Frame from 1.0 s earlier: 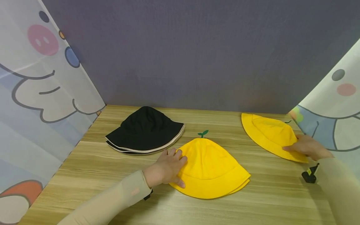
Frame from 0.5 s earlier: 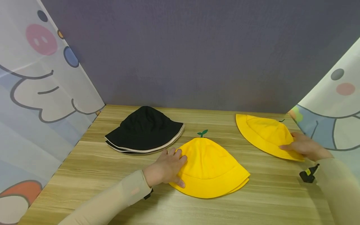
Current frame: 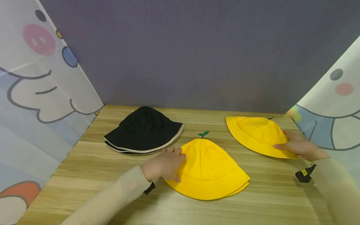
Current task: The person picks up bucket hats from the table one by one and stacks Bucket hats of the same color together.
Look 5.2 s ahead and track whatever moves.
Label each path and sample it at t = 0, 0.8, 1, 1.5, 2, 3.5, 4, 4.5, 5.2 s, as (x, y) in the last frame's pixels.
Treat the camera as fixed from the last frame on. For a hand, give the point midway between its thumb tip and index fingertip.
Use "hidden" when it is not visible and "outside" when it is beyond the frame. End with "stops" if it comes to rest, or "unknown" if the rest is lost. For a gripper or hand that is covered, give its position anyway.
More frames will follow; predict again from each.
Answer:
yellow bucket hat with green sprout: (260, 134) (250, 134) (248, 134) (246, 133) (244, 133) (237, 116) (226, 116) (211, 126) (204, 142)
left hand: (182, 175) (208, 139) (214, 135) (219, 127) (220, 125) (212, 108) (201, 109) (187, 121) (180, 135)
right hand: (281, 140) (272, 138) (271, 138) (269, 137) (266, 135) (259, 116) (248, 116) (232, 124) (225, 138)

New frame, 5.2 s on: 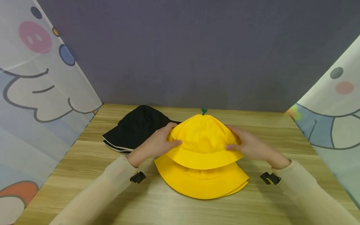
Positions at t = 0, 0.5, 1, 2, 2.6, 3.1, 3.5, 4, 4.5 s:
yellow bucket hat with green sprout: (203, 141) (201, 152) (201, 162) (200, 165) (199, 166) (203, 162) (212, 156) (218, 149) hidden
stack of yellow bucket hats: (203, 178) (203, 178) (203, 178) (203, 178) (199, 195) (203, 189) (212, 181) (220, 172) hidden
left hand: (179, 135) (177, 145) (177, 156) (178, 160) (189, 174) (195, 169) (204, 162) (213, 155) unknown
right hand: (225, 138) (223, 147) (222, 157) (221, 165) (205, 172) (210, 168) (218, 161) (225, 153) unknown

